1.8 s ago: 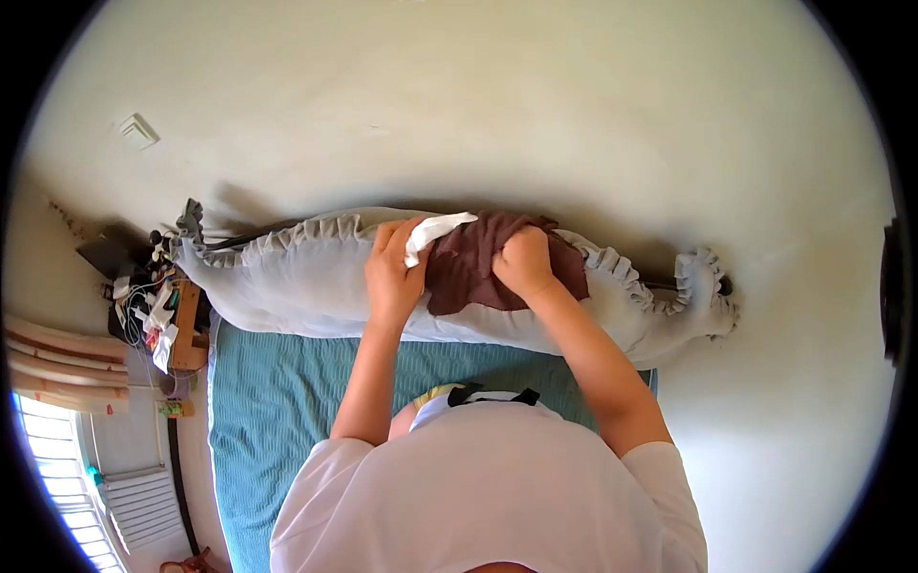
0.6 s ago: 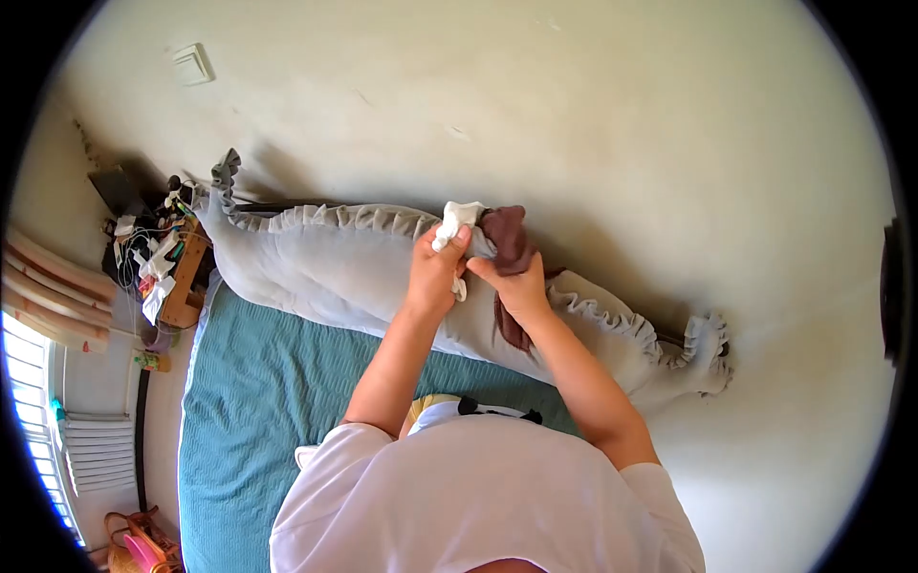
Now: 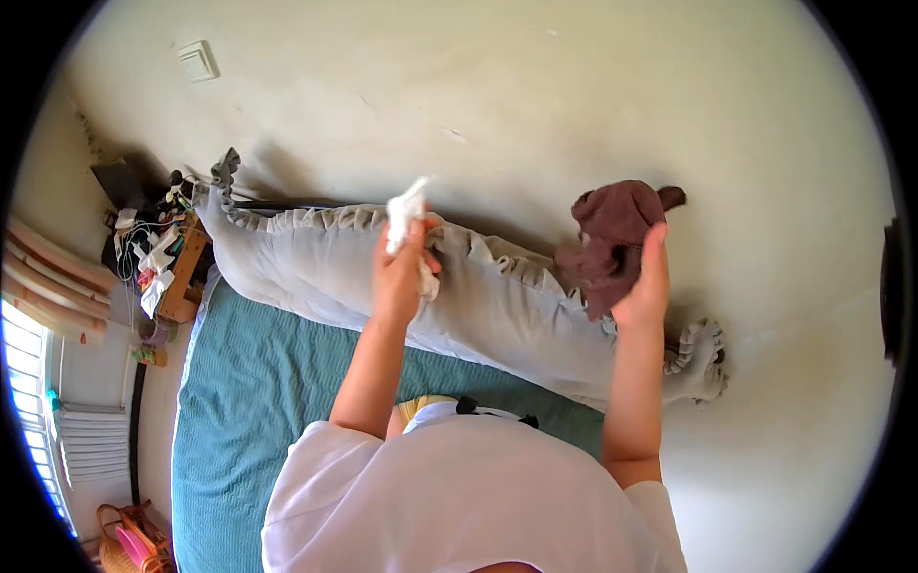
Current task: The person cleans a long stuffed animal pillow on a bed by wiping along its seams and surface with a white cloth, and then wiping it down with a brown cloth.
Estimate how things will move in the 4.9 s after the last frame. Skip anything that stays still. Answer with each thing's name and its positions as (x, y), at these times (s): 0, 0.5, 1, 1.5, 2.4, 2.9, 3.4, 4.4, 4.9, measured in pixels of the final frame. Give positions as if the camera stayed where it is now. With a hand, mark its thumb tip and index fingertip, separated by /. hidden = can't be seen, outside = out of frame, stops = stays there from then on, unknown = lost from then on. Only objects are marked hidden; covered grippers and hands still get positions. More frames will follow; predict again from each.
white cloth: (406, 219) (365, 228) (352, 221) (297, 225) (324, 205) (640, 417) (413, 242) (386, 221) (398, 207)
brown cloth: (614, 241) (419, 251) (410, 256) (384, 222) (459, 192) (597, 273) (468, 267) (554, 338) (515, 281)
long gray ruffled pillow: (459, 298) (412, 297) (410, 291) (444, 289) (444, 289) (444, 289) (438, 299) (452, 316) (467, 312)
left hand: (419, 219)/(423, 210) (376, 231)/(368, 211) (362, 217)/(361, 215) (306, 225)/(310, 217) (348, 207)/(345, 199) (608, 407)/(645, 399) (416, 255)/(415, 234) (395, 217)/(398, 211) (411, 201)/(411, 196)
right hand: (667, 234)/(625, 205) (411, 254)/(403, 246) (423, 216)/(422, 222) (366, 238)/(369, 227) (495, 176)/(472, 183) (610, 285)/(606, 256) (448, 289)/(466, 257) (554, 347)/(563, 349) (517, 304)/(524, 309)

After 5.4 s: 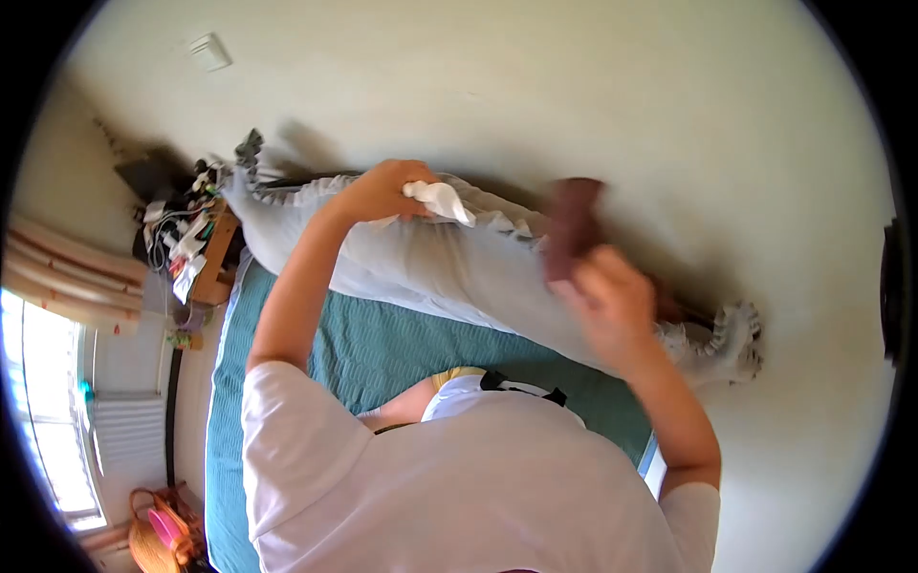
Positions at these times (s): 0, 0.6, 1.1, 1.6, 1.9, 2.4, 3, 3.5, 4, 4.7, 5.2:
white cloth: (440, 201) (458, 149) (353, 109) (341, 175) (333, 175) (328, 181) (321, 178) (553, 234) (549, 232) (497, 196) (602, 259)
brown cloth: (574, 229) (546, 284) (373, 222) (399, 225) (520, 271) (401, 223) (655, 333) (725, 360) (579, 275) (734, 334) (632, 283)
long gray ruffled pillow: (459, 269) (440, 250) (407, 240) (414, 244) (429, 246) (432, 240) (482, 260) (551, 280) (438, 252) (514, 270) (561, 289)
left hand: (434, 201)/(437, 189) (447, 159)/(445, 151) (347, 124)/(345, 106) (347, 180)/(336, 176) (341, 179)/(334, 177) (340, 182)/(335, 179) (330, 181)/(323, 179) (547, 242)/(563, 207) (569, 237)/(580, 223) (512, 200)/(523, 192) (601, 266)/(608, 251)
right hand: (564, 290)/(575, 281) (511, 279)/(514, 272) (354, 214)/(349, 208) (404, 209)/(406, 208) (547, 268)/(548, 269) (381, 242)/(382, 240) (669, 339)/(671, 329) (702, 365)/(706, 340) (584, 245)/(577, 236) (763, 360)/(757, 311) (620, 280)/(624, 267)

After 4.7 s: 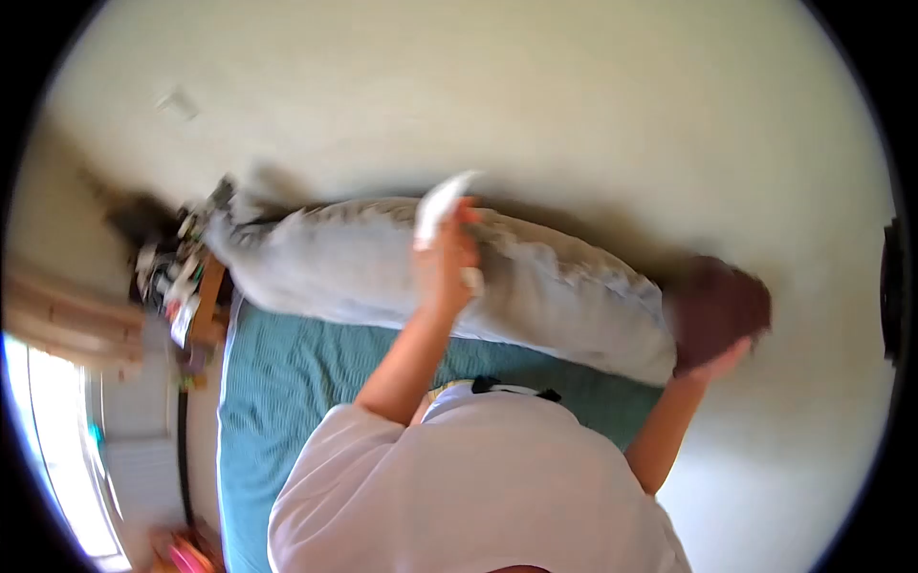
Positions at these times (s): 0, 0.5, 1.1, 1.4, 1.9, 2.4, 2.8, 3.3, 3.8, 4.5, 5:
white cloth: (440, 211) (560, 255) (569, 240) (613, 285) (614, 268) (436, 209) (415, 199) (407, 206) (419, 198) (695, 276) (678, 355)
brown cloth: (714, 309) (596, 274) (713, 336) (635, 297) (662, 313) (571, 274) (609, 232) (549, 214) (604, 194) (586, 356) (529, 372)
long gray ruffled pillow: (466, 279) (524, 290) (588, 303) (524, 289) (483, 280) (477, 278) (472, 276) (463, 273) (525, 280) stops
left hand: (454, 212)/(465, 203) (560, 262)/(566, 247) (563, 253)/(575, 227) (597, 283)/(609, 271) (596, 272)/(608, 259) (428, 215)/(424, 211) (413, 205)/(412, 200) (413, 209)/(410, 208) (434, 199)/(417, 176) (710, 249)/(704, 259) (673, 363)/(672, 350)
right hand: (751, 332)/(736, 282) (583, 273)/(586, 259) (749, 340)/(737, 304) (616, 288)/(626, 286) (696, 290)/(682, 272) (543, 242)/(555, 240) (619, 207)/(597, 207) (577, 174)/(544, 178) (619, 174)/(599, 174) (523, 394)/(521, 372) (658, 381)/(682, 368)

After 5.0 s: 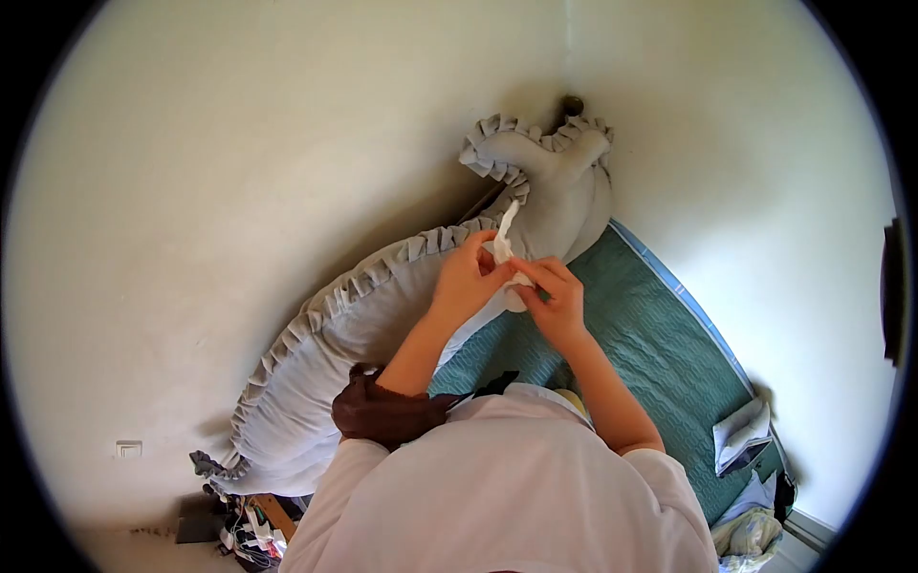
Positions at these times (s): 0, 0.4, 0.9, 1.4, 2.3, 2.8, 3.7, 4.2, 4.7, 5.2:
white cloth: (505, 251) (562, 273) (493, 232) (553, 227) (499, 224) (507, 196) (508, 213) (534, 195) (516, 175) (518, 200)
brown cloth: (387, 410) (409, 358) (400, 379) (418, 337) (417, 334) (414, 337) (427, 289) (431, 309) (425, 314) (422, 311)
long gray ruffled pillow: (399, 304) (402, 307) (399, 313) (409, 303) (407, 307) (403, 306) (416, 298) stops
left hand: (509, 262)/(503, 249) (485, 234)/(476, 224) (476, 234)/(471, 227) (497, 226)/(481, 216) (492, 226)/(501, 206) (501, 214)/(501, 206) (481, 132)/(490, 145) (516, 169)/(517, 172) (502, 173)/(513, 178) (497, 168)/(507, 175)
right hand: (514, 290)/(516, 258) (565, 263)/(573, 265) (496, 235)/(490, 221) (555, 218)/(553, 207) (504, 234)/(506, 225) (517, 196)/(520, 187) (517, 216)/(514, 206) (550, 194)/(549, 175) (524, 191)/(522, 176) (525, 212)/(523, 197)

